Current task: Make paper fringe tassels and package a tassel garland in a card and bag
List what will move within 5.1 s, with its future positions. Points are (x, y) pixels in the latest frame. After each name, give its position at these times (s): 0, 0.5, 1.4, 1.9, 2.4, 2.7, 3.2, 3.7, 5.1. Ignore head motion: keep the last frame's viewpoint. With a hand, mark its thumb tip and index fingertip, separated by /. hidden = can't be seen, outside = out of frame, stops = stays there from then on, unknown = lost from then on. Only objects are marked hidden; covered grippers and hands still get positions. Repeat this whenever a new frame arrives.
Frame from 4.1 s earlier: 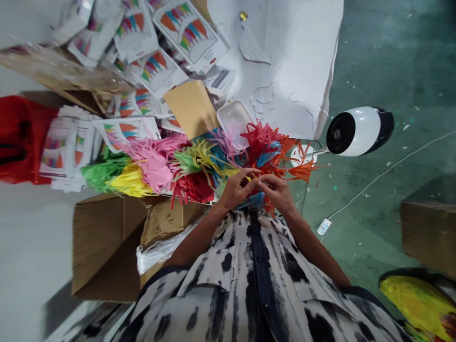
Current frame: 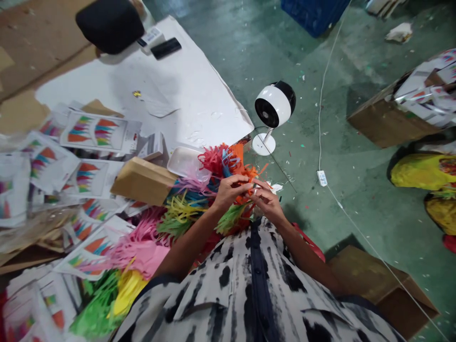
orange paper tassel: (249, 182) (245, 184) (243, 183) (242, 182) (244, 180) (246, 179) (246, 180) (246, 178) (237, 189)
left hand: (253, 186)/(249, 182) (247, 184)/(246, 181) (243, 183)/(245, 180) (244, 184)/(246, 181) (245, 186)/(244, 187) (246, 189)/(247, 189) (246, 192)/(249, 194) (250, 190)/(248, 192) (235, 167)/(235, 168)
right hand: (252, 197)/(252, 201) (245, 197)/(245, 200) (243, 199)/(246, 203) (242, 198)/(245, 203) (246, 193)/(247, 196) (245, 193)/(248, 199) (247, 193)/(249, 198) (247, 196)/(247, 199) (248, 190)/(248, 190)

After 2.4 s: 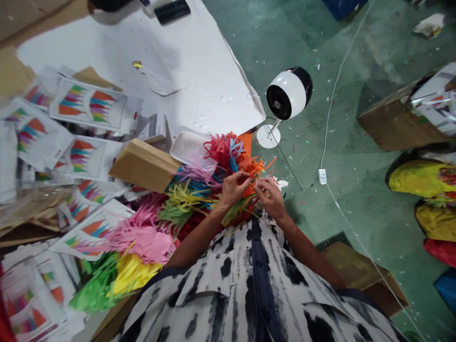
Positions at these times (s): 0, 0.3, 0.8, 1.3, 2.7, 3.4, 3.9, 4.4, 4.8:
orange paper tassel: (253, 174) (255, 173) (255, 174) (256, 172) (245, 183) hidden hidden hidden hidden
light blue paper tassel: (235, 151) (235, 151) (235, 151) (235, 151) (245, 157) (250, 188) (250, 192) (252, 189) (251, 188)
left hand: (253, 180)/(252, 181) (254, 183)/(255, 184) (255, 187)/(257, 188) (259, 185)/(256, 187) (245, 159)/(245, 160) (255, 178)/(254, 179) (254, 180)/(255, 181) (258, 181)/(256, 183) (253, 178)/(252, 179)

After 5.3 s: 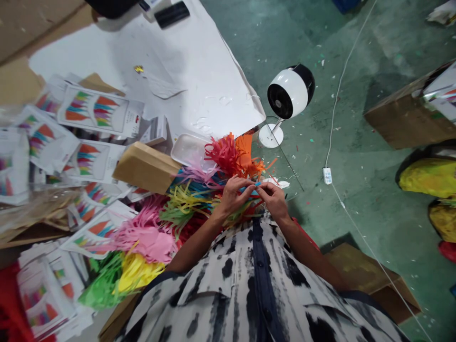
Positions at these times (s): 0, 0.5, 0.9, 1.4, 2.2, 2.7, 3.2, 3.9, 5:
red paper tassel: (224, 153) (224, 153) (224, 153) (224, 153) (224, 153) (224, 153) (224, 153) (227, 154) (256, 191)
left hand: (256, 187)/(256, 188) (257, 188)/(260, 184) (254, 187)/(255, 185) (255, 188)/(254, 185) (255, 188)/(255, 184) (259, 192)/(260, 184) (255, 196)/(255, 195) (229, 163)/(229, 164) (260, 178)/(260, 179)
right hand: (256, 188)/(256, 189) (256, 189)/(256, 189) (255, 189)/(256, 190) (256, 188)/(256, 190) (255, 189)/(255, 189) (258, 187)/(258, 188) (265, 181)/(262, 185) (258, 186)/(258, 191) (264, 188)/(262, 192)

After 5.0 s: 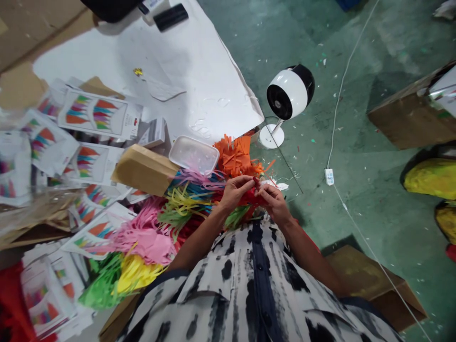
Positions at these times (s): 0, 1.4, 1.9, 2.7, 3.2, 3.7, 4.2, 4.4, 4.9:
red paper tassel: (250, 196) (249, 199) (249, 200) (249, 202) (247, 205) (248, 202) (244, 203) (233, 199) (234, 206)
left hand: (256, 182)/(257, 182) (257, 190)/(254, 187) (258, 193)/(254, 190) (254, 185)/(255, 186) (254, 188)/(254, 190) (257, 201)/(258, 192) (242, 208)/(243, 203) (220, 193)/(225, 190) (199, 174)/(198, 169)
right hand: (261, 191)/(259, 195) (257, 190)/(258, 194) (258, 191)/(257, 194) (256, 193)/(258, 187) (256, 190)/(256, 192) (261, 188)/(261, 188) (270, 185)/(270, 187) (267, 185)/(266, 189) (259, 190)/(260, 192)

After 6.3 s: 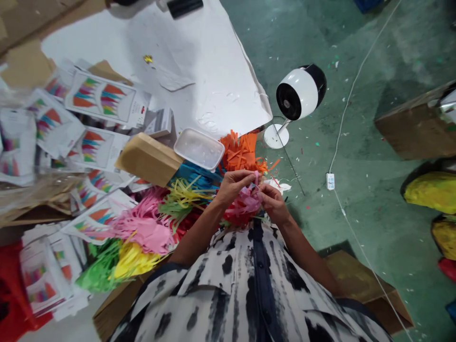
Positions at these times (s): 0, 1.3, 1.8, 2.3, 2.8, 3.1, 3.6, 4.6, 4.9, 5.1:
garland string with green tassel: (244, 219) (246, 216) (243, 217) (244, 214) (237, 210) (235, 210) (241, 210) stops
light pink paper tassel: (247, 198) (253, 190) (248, 197) (242, 193) (233, 191) (231, 193) (227, 183) stops
yellow paper tassel: (183, 193) (183, 193) (183, 193) (183, 193) (183, 193) (185, 194) (236, 207) stops
left hand: (257, 177)/(258, 177) (256, 182)/(256, 180) (257, 185)/(249, 182) (253, 190)/(252, 191) (204, 198)/(205, 201) (204, 194)/(206, 195) (246, 186)/(244, 185) (242, 182)/(244, 184) (239, 181)/(244, 184) (244, 182)/(245, 184)
right hand: (258, 193)/(258, 195) (260, 184)/(259, 187) (257, 186)/(258, 183) (268, 184)/(268, 185) (264, 184)/(266, 185) (261, 186)/(262, 187) (242, 198)/(244, 200) (246, 197)/(247, 200) stops

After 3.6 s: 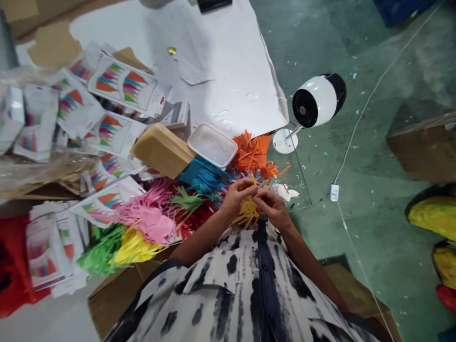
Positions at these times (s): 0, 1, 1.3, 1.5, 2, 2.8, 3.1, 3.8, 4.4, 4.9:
light pink paper tassel: (239, 182) (240, 180) (240, 180) (239, 180) (230, 192) hidden hidden (246, 180) stops
yellow paper tassel: (248, 208) (250, 207) (251, 210) (251, 210) (252, 208) (254, 203) (254, 204) (255, 198) (253, 209) (252, 207)
right hand: (255, 199)/(255, 202) (258, 199)/(258, 202) (261, 199)/(260, 201) (260, 199)/(259, 201) (257, 196)/(258, 200) (263, 189)/(269, 184) (261, 192)/(268, 185) (265, 190)/(267, 188) (262, 194)/(264, 187) (265, 191)/(262, 193)

